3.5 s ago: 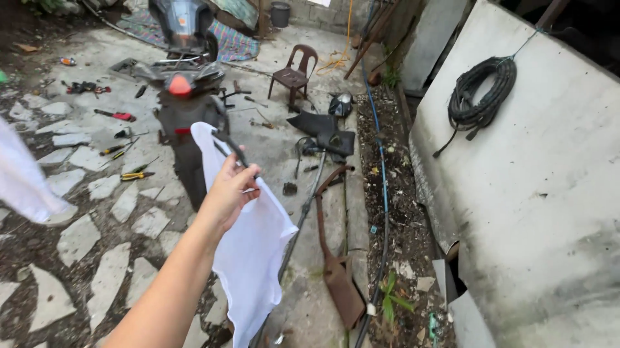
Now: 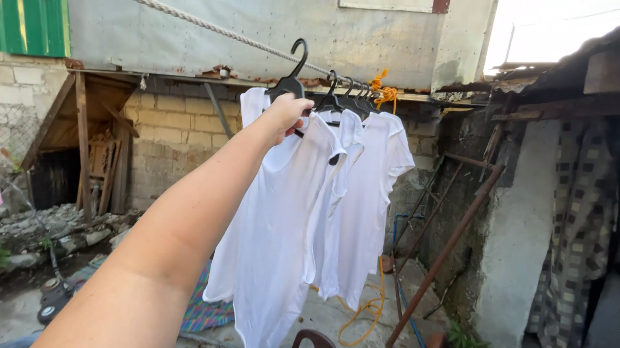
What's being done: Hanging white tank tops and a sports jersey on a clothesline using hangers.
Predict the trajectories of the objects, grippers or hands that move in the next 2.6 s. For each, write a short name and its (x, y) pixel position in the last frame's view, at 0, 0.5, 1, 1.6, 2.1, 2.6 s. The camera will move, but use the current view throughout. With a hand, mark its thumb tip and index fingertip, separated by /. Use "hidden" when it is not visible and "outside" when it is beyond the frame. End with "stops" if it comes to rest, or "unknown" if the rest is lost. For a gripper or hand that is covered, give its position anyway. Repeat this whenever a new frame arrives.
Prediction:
white tank top: (276, 227) (285, 208) (285, 214) (260, 252) stops
black plastic hanger: (289, 87) (293, 86) (288, 112) hidden hidden hidden
white tank top: (332, 198) (332, 198) (332, 198) (320, 220) (338, 237) (338, 248)
left hand: (311, 106)/(304, 104) (310, 97)/(305, 100) (291, 97)/(292, 107) (348, 309)/(352, 296) (323, 306)/(323, 319) (290, 319)/(299, 320)

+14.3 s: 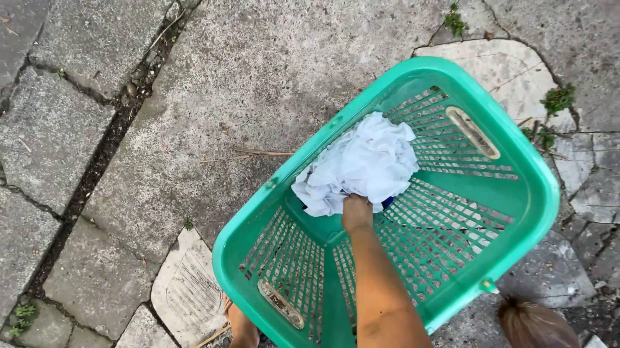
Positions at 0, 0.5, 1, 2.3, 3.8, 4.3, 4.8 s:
white, blue and green sports jersey: (382, 204) (354, 214) outside hidden hidden hidden hidden
right hand: (348, 212)/(347, 204) (367, 207)/(365, 198) outside unknown

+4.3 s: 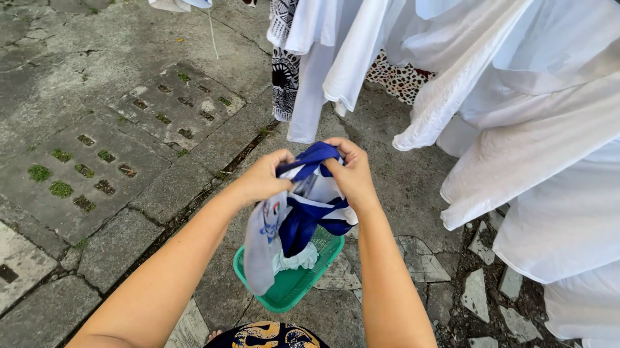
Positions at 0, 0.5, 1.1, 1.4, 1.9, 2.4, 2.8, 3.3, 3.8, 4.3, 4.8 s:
white, blue and green sports jersey: (295, 208) (288, 208) (214, 193) (162, 186) (137, 144) (140, 83) (155, 51) (154, 34) (152, 28) (178, 30) (204, 33)
black plastic hanger: hidden hidden hidden hidden hidden hidden hidden outside outside (283, 67) (264, 102)
left hand: (293, 181)/(297, 168) (288, 157)/(290, 170) (163, 111)/(164, 137) (83, 101)/(94, 111) (66, 42)/(80, 47) (128, 18)/(136, 20) (148, 1)/(155, 3) outside outside outside outside
right hand: (322, 159)/(319, 145) (301, 180)/(306, 163) (292, 179)/(281, 169) (254, 139)/(239, 124) (236, 111)/(225, 96) outside outside outside outside (262, 119)/(268, 108) (252, 140)/(259, 135)

